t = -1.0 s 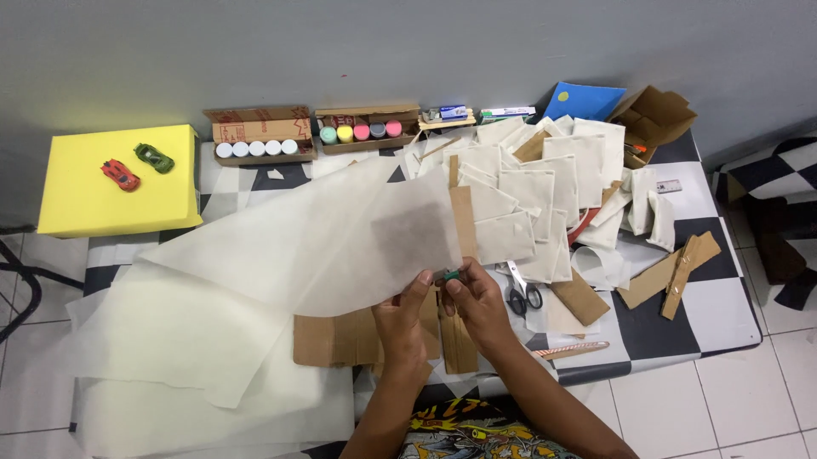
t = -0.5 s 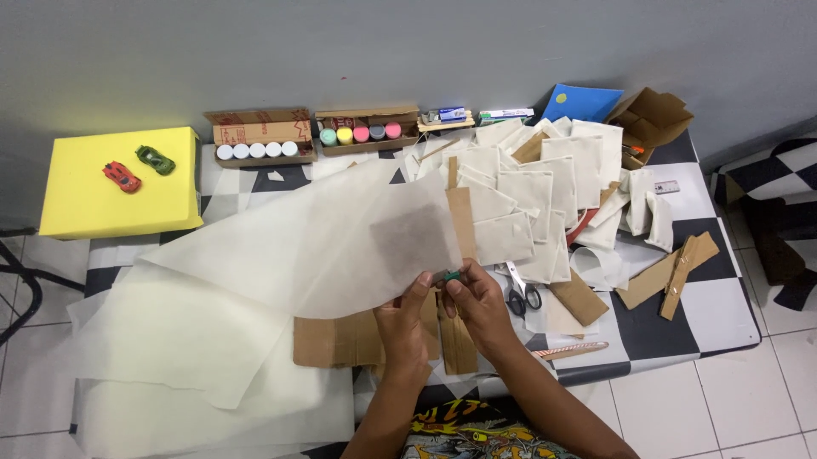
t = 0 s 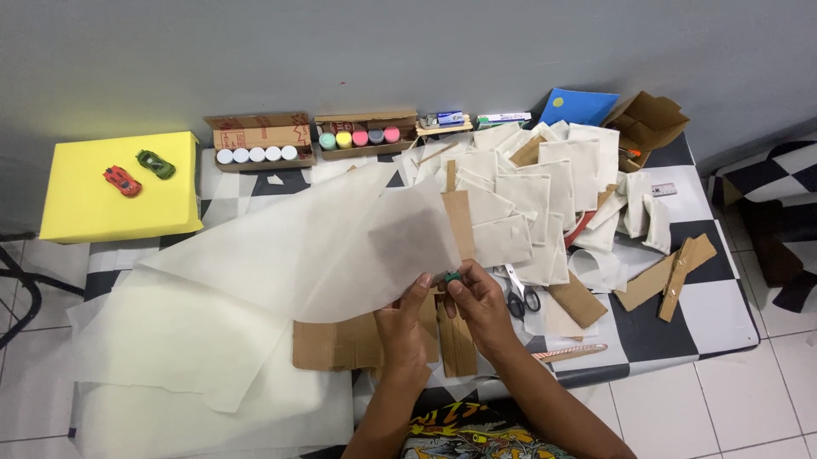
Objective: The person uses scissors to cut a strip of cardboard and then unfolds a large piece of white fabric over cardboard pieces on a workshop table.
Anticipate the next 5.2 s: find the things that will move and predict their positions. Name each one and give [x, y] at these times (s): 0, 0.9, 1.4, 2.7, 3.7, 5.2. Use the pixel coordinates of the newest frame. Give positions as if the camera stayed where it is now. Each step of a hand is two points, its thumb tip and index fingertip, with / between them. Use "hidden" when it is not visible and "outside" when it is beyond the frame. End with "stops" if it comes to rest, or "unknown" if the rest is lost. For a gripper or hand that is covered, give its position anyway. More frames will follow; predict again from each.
small green metal stapler: [448, 279] [438, 280] [433, 285] [430, 289] [450, 296] hidden
left hand: [430, 278]/[407, 262] [416, 285]/[403, 276] [417, 281]/[412, 280] [417, 286]/[414, 288] [381, 273]/[368, 262] [372, 281]/[362, 262]
right hand: [450, 277]/[448, 278] [440, 284]/[435, 287] [433, 288]/[432, 288] [430, 293]/[435, 297] [440, 305]/[443, 275] [409, 262]/[413, 255]

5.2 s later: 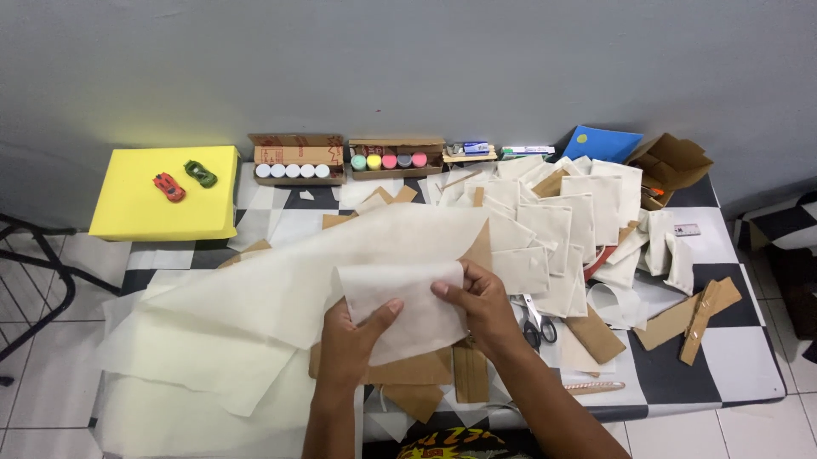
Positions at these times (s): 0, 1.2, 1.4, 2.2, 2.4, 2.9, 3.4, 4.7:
large white fabric sheet: [351, 270] [409, 271] [428, 257] [529, 244] [535, 227] [569, 208] [562, 231] [564, 213]
left hand: [399, 303]/[390, 284] outside/[352, 436] unknown
right hand: [435, 287]/[439, 281] [480, 188]/[466, 184] [503, 187]/[508, 133] [651, 211]/[668, 193] [657, 190]/[689, 177] [697, 200]/[787, 209] [450, 364]/[441, 328] [480, 299]/[459, 288]

